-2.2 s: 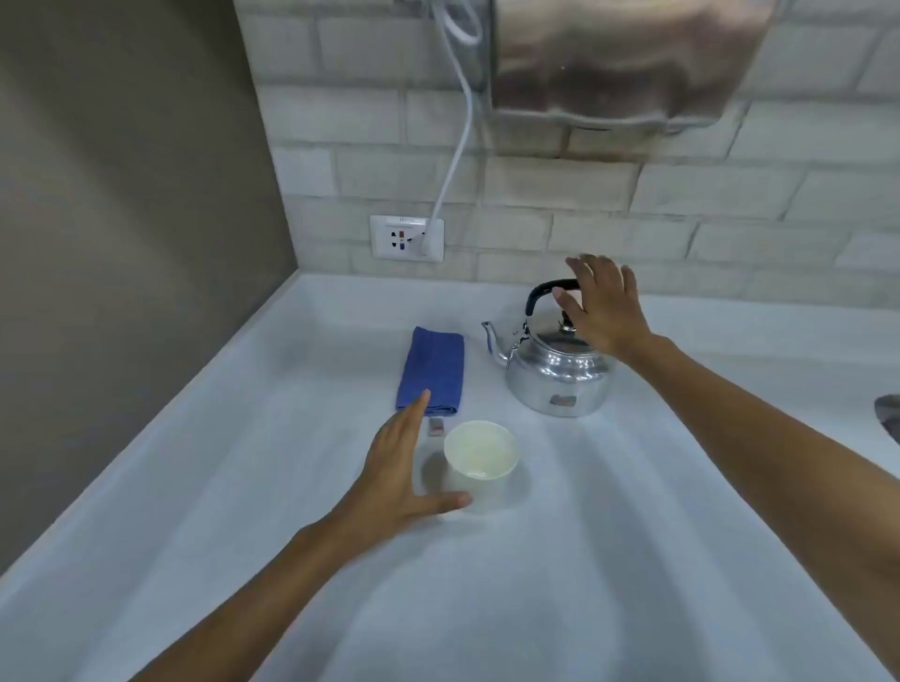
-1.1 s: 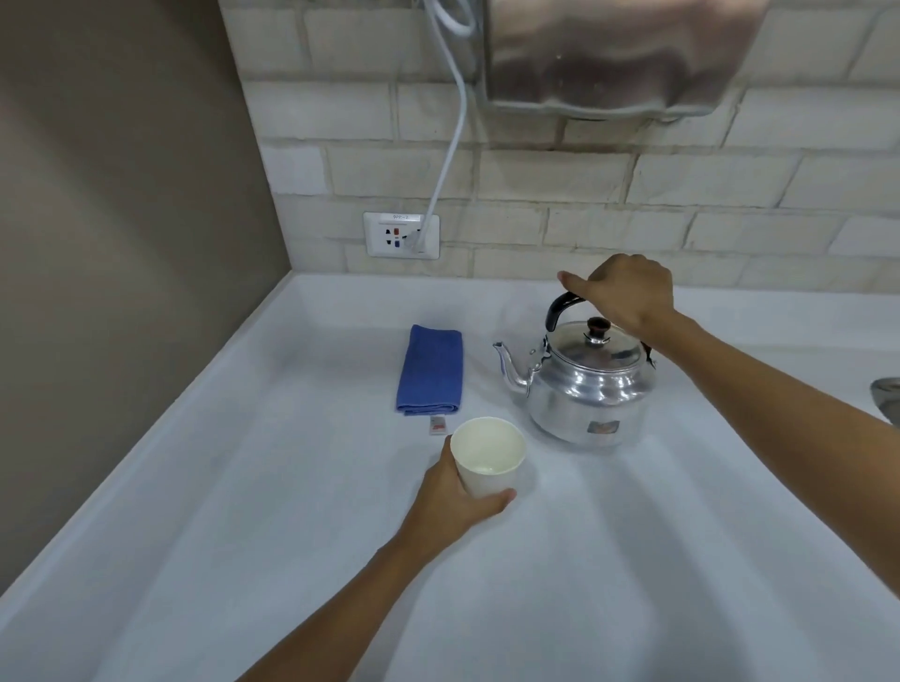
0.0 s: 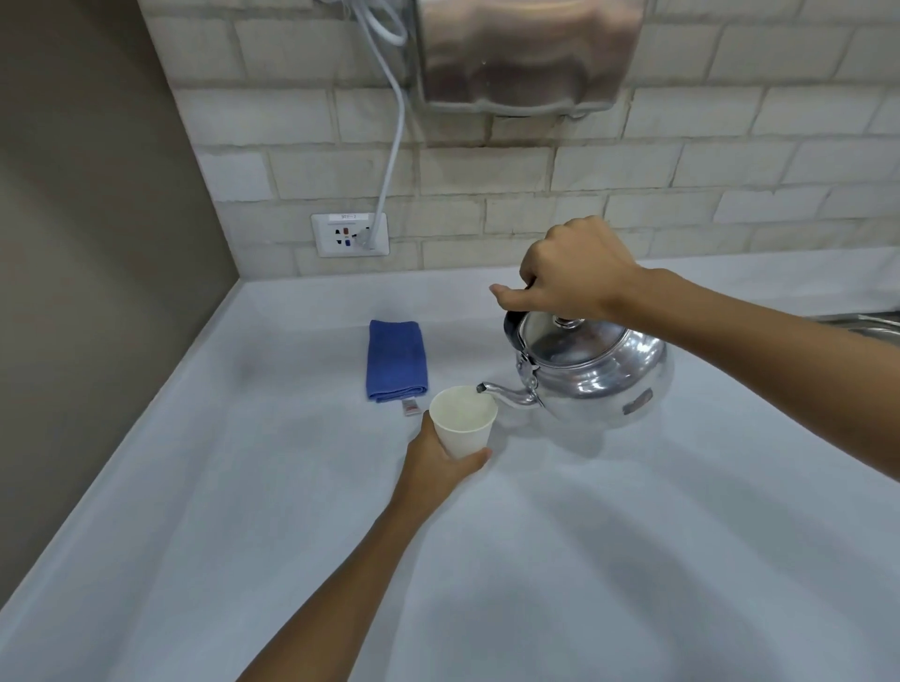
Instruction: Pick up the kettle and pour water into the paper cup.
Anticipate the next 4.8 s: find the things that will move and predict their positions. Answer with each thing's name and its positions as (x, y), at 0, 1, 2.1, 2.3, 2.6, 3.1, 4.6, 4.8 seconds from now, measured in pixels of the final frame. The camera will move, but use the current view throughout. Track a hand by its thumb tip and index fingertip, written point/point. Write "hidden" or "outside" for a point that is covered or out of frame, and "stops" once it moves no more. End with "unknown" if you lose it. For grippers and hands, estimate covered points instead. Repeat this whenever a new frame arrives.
silver kettle with black handle: (593, 360) (599, 349) (612, 344) (616, 345) stops
right hand: (494, 283)/(563, 284) (494, 270)/(562, 265) (502, 263)/(572, 256) stops

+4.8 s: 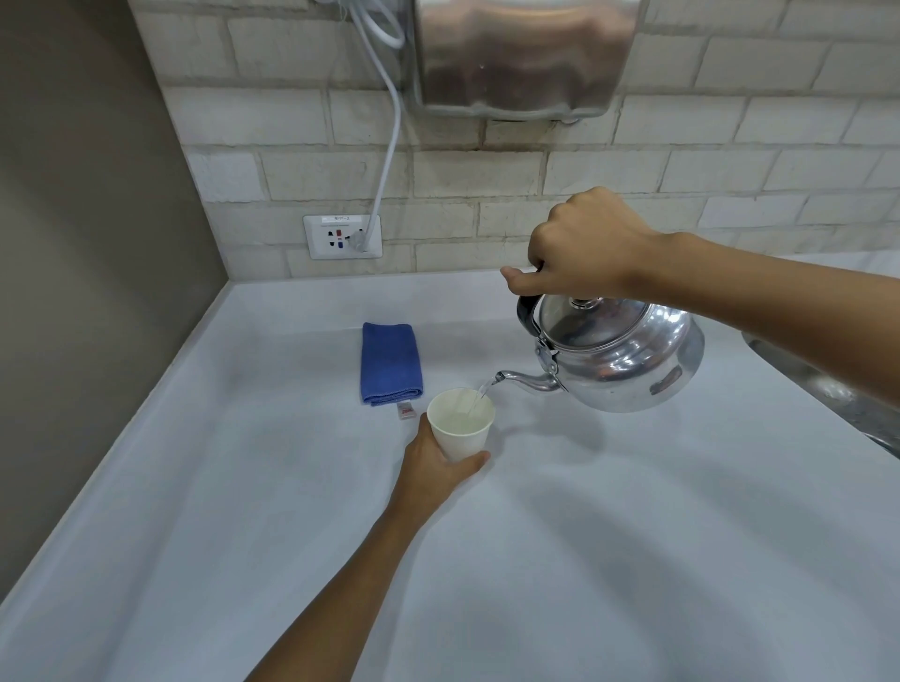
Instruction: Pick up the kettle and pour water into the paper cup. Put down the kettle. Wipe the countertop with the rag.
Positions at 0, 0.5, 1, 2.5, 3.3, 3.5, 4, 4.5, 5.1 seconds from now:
silver kettle with black handle: (619, 346) (620, 346) (615, 348) (517, 338) (512, 332) stops
folded blue rag: (391, 364) (391, 364) (391, 364) (391, 364) (391, 364) (391, 364) (392, 362) (428, 368) (406, 398)
left hand: (489, 454)/(446, 408) (490, 453)/(447, 407) (490, 454)/(447, 408) (492, 454)/(451, 410) (492, 457)/(450, 406) (453, 477)/(418, 408) (392, 350)/(384, 331) (440, 353)/(433, 334) (421, 385)/(423, 357)
right hand: (506, 265)/(576, 256) (506, 265)/(578, 257) (504, 266)/(573, 260) (500, 248)/(525, 264) (511, 358)/(521, 344) (506, 425)/(516, 394) stops

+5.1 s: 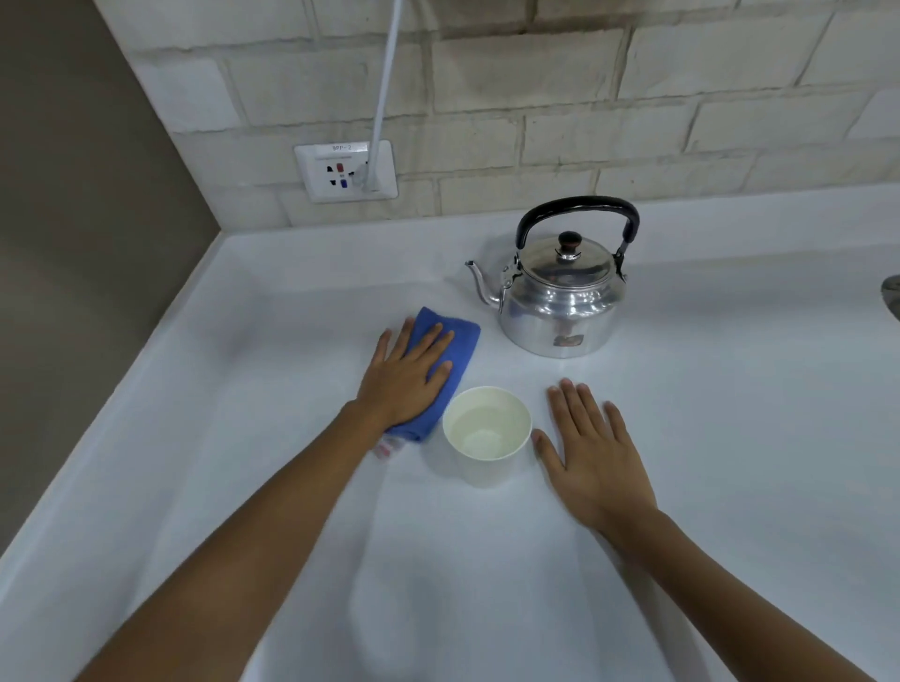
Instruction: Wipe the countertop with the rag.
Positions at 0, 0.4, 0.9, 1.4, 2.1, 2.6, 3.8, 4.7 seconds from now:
folded blue rag: (427, 375) (382, 486) (404, 515) (404, 564) (502, 634) (492, 637) (675, 480) (589, 459)
left hand: (444, 363)/(448, 327) (405, 470)/(404, 414) (423, 486)/(405, 432) (424, 527)/(397, 471) (527, 583)/(484, 514) (393, 484)/(365, 440) stops
right hand: (540, 430)/(558, 381) (541, 433)/(558, 383) (541, 433)/(559, 386) (542, 434)/(559, 387) (541, 433)/(558, 387) (437, 587)/(457, 507) (628, 450)/(644, 400) (541, 454)/(513, 420)

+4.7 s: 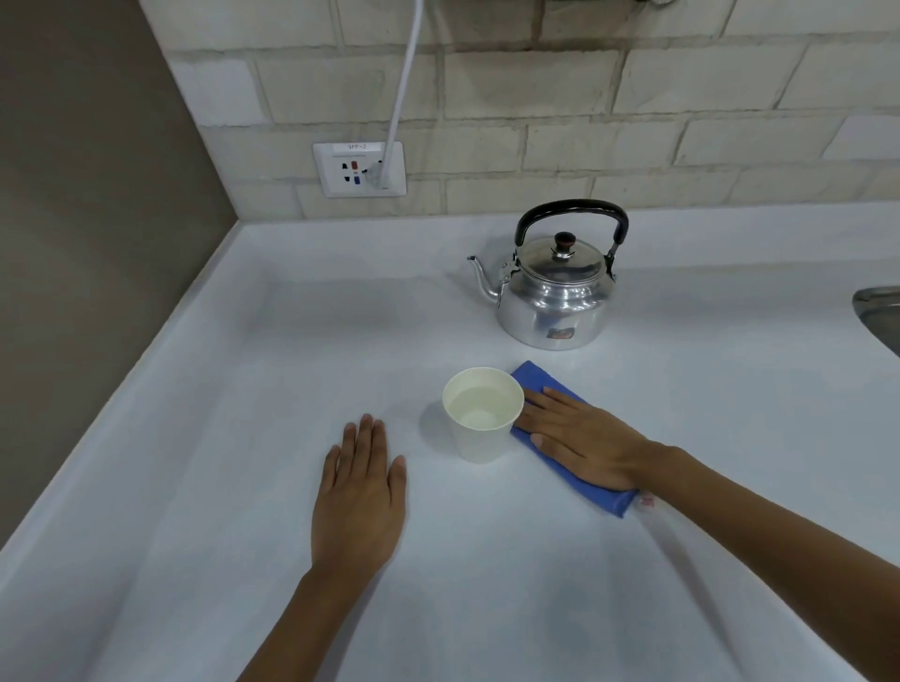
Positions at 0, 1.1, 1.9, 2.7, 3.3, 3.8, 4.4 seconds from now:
folded blue rag: (575, 439) (625, 491) (559, 567) (462, 595) (408, 465) (396, 403) (405, 331)
left hand: (396, 458)/(372, 416) (393, 457)/(369, 416) (396, 466)/(387, 431) (496, 570)/(479, 518) (436, 443)/(429, 396) (422, 382)/(416, 344) (426, 314)/(421, 287)
right hand: (532, 434)/(507, 402) (596, 466)/(587, 417) (582, 453)/(578, 409) (576, 424)/(573, 384) (576, 425)/(575, 384) (574, 423)/(574, 381) (575, 422)/(571, 377)

